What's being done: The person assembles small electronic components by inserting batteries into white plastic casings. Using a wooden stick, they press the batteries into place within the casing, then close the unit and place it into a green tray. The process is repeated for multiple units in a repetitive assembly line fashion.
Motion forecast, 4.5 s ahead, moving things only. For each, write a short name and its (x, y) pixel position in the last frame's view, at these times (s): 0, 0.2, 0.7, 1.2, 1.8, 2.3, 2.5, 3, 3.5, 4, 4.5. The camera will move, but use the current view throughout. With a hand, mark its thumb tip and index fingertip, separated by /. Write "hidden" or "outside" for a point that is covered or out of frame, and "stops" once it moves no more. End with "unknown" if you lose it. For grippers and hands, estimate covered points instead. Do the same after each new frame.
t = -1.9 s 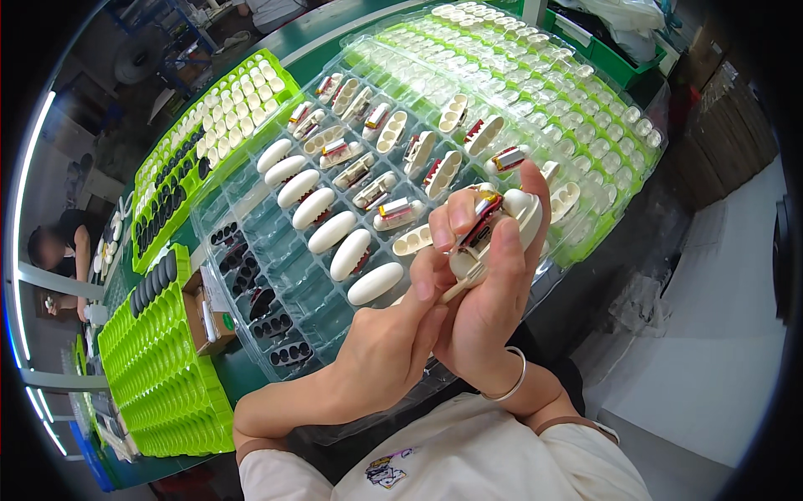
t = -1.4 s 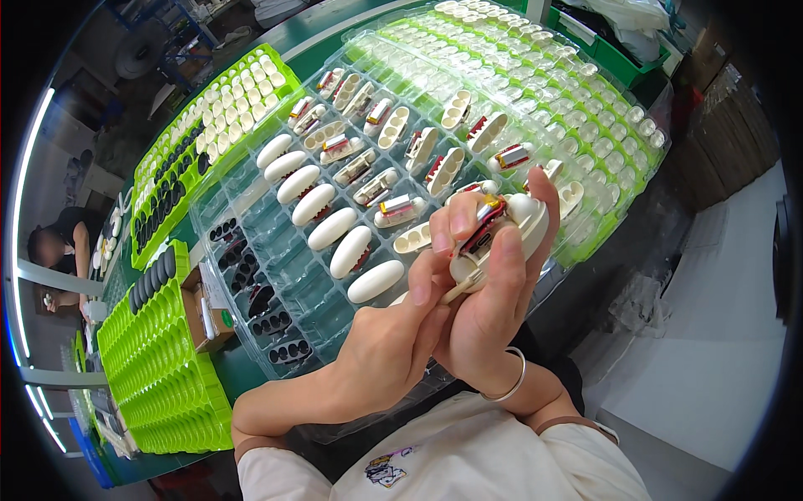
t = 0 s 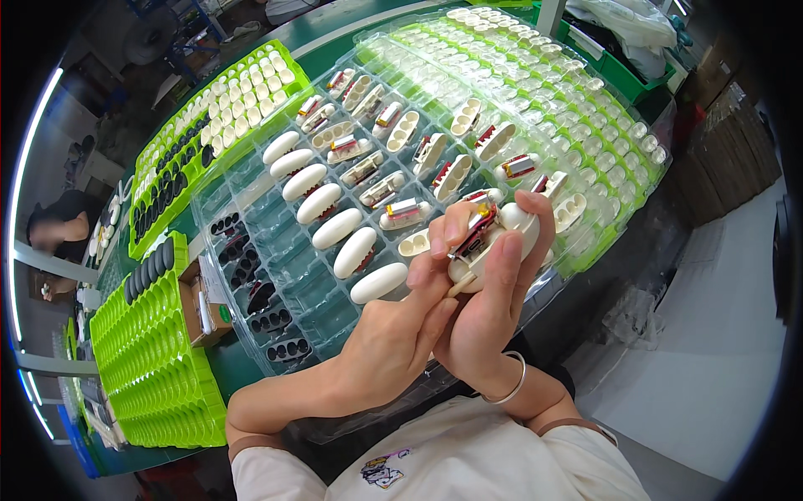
wooden stick: (442, 298) (449, 287) (471, 275) (467, 278) (475, 289) (375, 248) (348, 250) (350, 280) (332, 252) (335, 259) (350, 241)
white casing assembled with battery: (492, 244) (489, 235) (501, 227) (497, 232) (504, 244) (471, 251) (449, 257) (453, 263) (459, 254) (462, 245) (456, 236)
left hand: (442, 305)/(449, 290) (454, 299)/(455, 284) (472, 284)/(473, 272) (474, 287)/(475, 265) (473, 305)/(477, 282) (437, 282)/(423, 237) (425, 284)/(412, 239) (431, 300)/(407, 241) (404, 274)/(392, 217) (381, 267)/(389, 227) (363, 256)/(369, 225)
right hand: (529, 238)/(520, 187) (531, 222)/(514, 180) (538, 211)/(525, 175) (535, 211)/(518, 176) (547, 232)/(537, 190) (519, 262)/(501, 189) (477, 280)/(488, 182) (443, 295)/(479, 221) (449, 291)/(486, 225) (501, 267)/(462, 216) (487, 252)/(459, 206)

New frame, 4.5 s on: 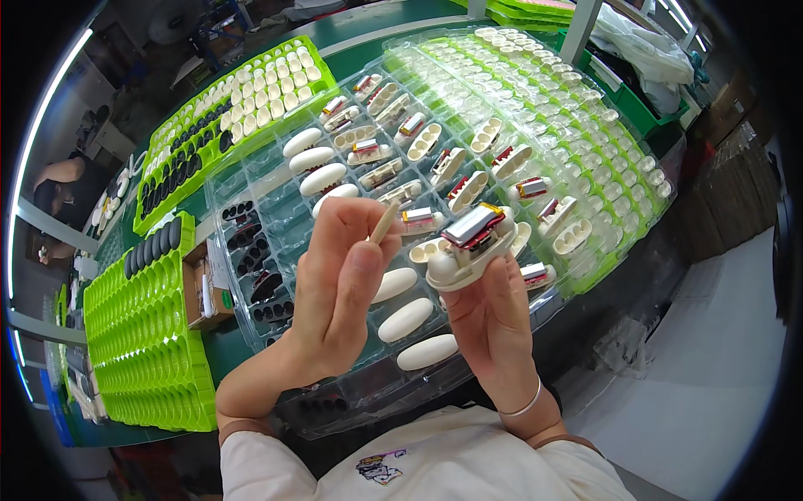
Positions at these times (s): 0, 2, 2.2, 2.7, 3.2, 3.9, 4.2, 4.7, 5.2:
wooden stick: (375, 238) (198, 139) (165, 220) (187, 194) (320, 93) (344, 225) (355, 226) (355, 253) (368, 270)
white oval casing lid: hidden hidden (649, 145) (543, 186) (489, 229) (465, 235) (459, 253) (462, 262) (463, 264)
white insert with battery: (334, 106) (334, 106) (334, 106) (334, 106) (332, 108) (417, 219) (426, 234) (427, 250) (436, 256)
left hand: (388, 253)/(394, 225) (218, 154)/(214, 152) (181, 233)/(179, 229) (205, 207)/(203, 205) (328, 107)/(320, 105) (402, 220)/(399, 222) (414, 253)/(408, 238) (410, 275)/(421, 224) (422, 293)/(426, 220)
right hand: (499, 262)/(476, 218) (656, 166)/(655, 152) (655, 154)/(654, 143) (551, 202)/(540, 160) (499, 232)/(487, 181) (473, 241)/(473, 186) (460, 259)/(466, 195) (476, 257)/(461, 203) (456, 273)/(466, 211)

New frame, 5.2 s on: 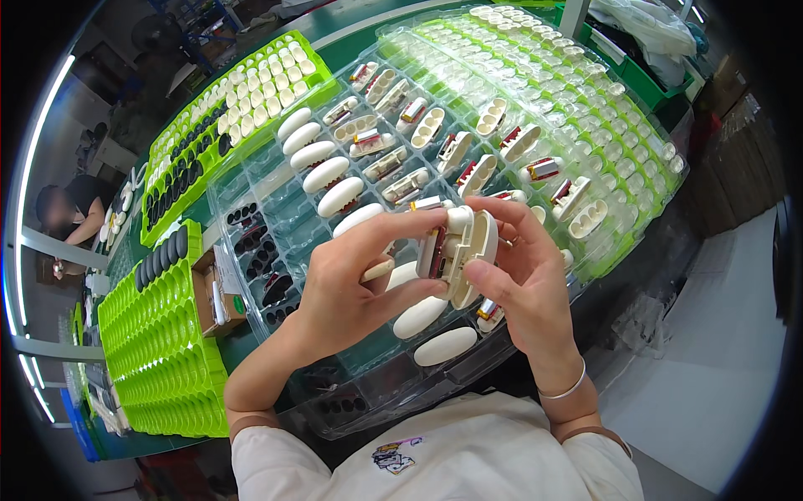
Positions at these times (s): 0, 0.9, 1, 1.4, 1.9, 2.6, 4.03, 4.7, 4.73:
wooden stick: (375, 271) (367, 280) (374, 281) (374, 264) (167, 261) (192, 319) (378, 334) (405, 302) (406, 301)
white oval casing lid: (474, 258) (469, 263) (469, 265) (471, 278) (494, 261) (480, 258) (466, 273) (484, 262) (485, 262)
white insert with battery: (445, 250) (448, 265) (449, 268) (452, 273) (485, 253) (467, 252) (451, 265) (469, 255) (469, 256)
left hand: (434, 289)/(432, 213) (442, 310)/(441, 233) (447, 313)/(444, 233) (450, 314)/(446, 235) (197, 243)/(190, 240) (211, 293)/(205, 297) (447, 326)/(449, 312) (469, 309)/(427, 271) (469, 309)/(425, 272)
right hand: (468, 268)/(474, 200) (475, 269)/(455, 210) (478, 258)/(451, 213) (507, 233)/(444, 209) (514, 231)/(473, 202) (502, 222)/(463, 204) (485, 236)/(445, 223) (504, 234)/(477, 203) (503, 235)/(477, 203)

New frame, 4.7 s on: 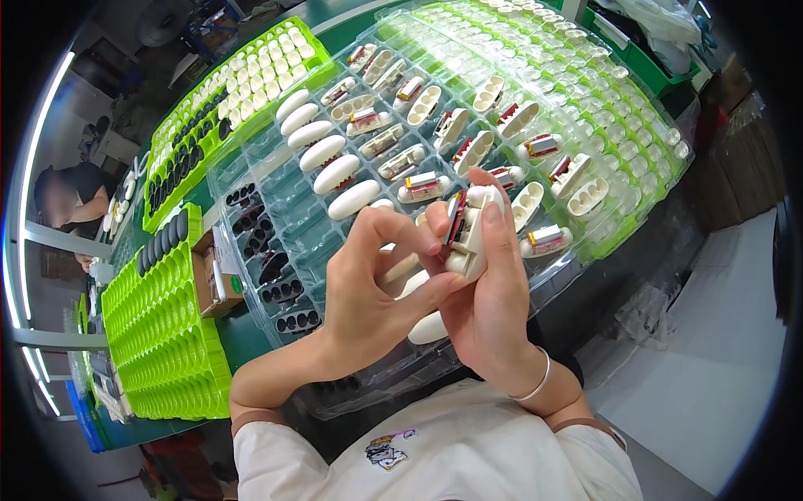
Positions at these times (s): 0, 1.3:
wooden stick: (395, 272) (455, 299)
white oval casing lid: (478, 234) (527, 234)
white insert with battery: (463, 228) (507, 225)
left hand: (461, 282)/(415, 242) (445, 300)/(462, 295)
right hand: (497, 205)/(470, 174) (564, 226)/(547, 161)

